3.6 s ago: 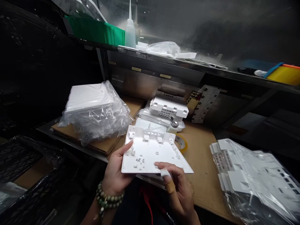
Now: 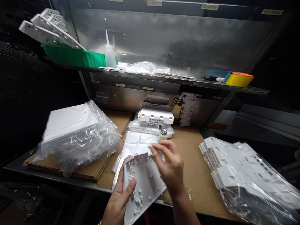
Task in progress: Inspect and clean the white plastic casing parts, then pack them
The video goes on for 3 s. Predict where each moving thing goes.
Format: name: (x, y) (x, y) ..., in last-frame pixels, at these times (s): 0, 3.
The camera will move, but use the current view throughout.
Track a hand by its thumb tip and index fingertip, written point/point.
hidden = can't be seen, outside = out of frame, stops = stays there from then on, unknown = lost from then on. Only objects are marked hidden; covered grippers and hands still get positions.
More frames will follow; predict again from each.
white plastic casing panel: (142, 184) outside
left hand: (136, 175)/(125, 158) outside/(122, 213)
right hand: (155, 149)/(152, 145) outside/(176, 216)

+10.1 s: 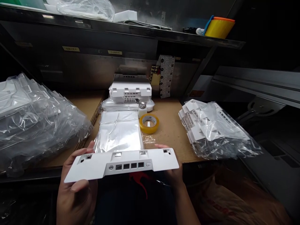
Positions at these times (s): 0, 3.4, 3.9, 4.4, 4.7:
white plastic casing panel: (122, 164) hidden (99, 170) (101, 168) (101, 169)
small white wipe: hidden (160, 137) (151, 134) (123, 162) (106, 180)
right hand: (162, 157)/(159, 147) (157, 141)/(159, 137) (149, 138)/(148, 133) (120, 163)/(117, 160) (107, 180)/(104, 177)

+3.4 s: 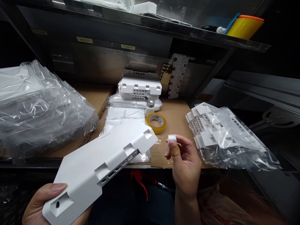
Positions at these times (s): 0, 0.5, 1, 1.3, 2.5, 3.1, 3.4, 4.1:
white plastic casing panel: hidden (103, 167) (106, 164) (106, 166) (109, 161) (109, 157) (105, 156) hidden
small white wipe: (172, 139) (162, 134) (132, 162) (114, 180) (109, 176) (90, 192) (80, 200) (167, 145)
right hand: (169, 143)/(171, 138) (160, 138)/(160, 134) (128, 163)/(126, 159) (115, 180)/(112, 176) (114, 177)/(110, 177) (96, 192)/(91, 192) (89, 205)/(76, 204) (165, 146)/(168, 145)

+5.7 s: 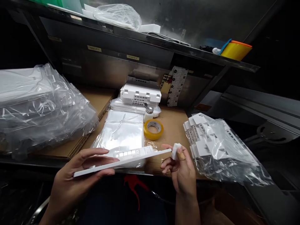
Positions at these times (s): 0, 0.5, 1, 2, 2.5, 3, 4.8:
white plastic casing panel: (123, 160) (125, 162) (128, 161) (119, 160) (116, 159) (128, 149) hidden
small white wipe: (176, 150) (174, 150) (173, 150) (151, 146) (173, 136) (152, 158) (153, 153)
left hand: (117, 166)/(106, 154) (115, 169)/(99, 151) (115, 170)/(111, 165) (110, 180)/(116, 172) (105, 175)/(113, 170) unknown
right hand: (179, 148)/(173, 149) (176, 148)/(168, 153) (177, 146)/(167, 156) (151, 151)/(149, 149) (170, 140)/(170, 139) (151, 159)/(150, 157) (158, 154)/(155, 150)

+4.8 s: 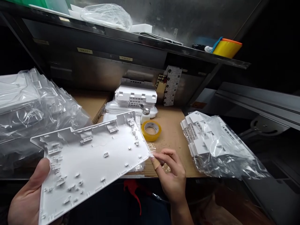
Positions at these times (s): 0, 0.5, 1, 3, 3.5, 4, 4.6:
white plastic casing panel: hidden hidden (115, 176) (75, 198) outside outside outside
small white wipe: (152, 156) (154, 136) (152, 136) hidden hidden hidden hidden
red air blow gun: (132, 188) (132, 188) (132, 188) (137, 206) (133, 208) outside outside
right hand: (157, 157)/(153, 153) (158, 138)/(156, 133) (154, 137)/(153, 134) (137, 193)/(136, 187) (130, 216)/(130, 211) outside outside

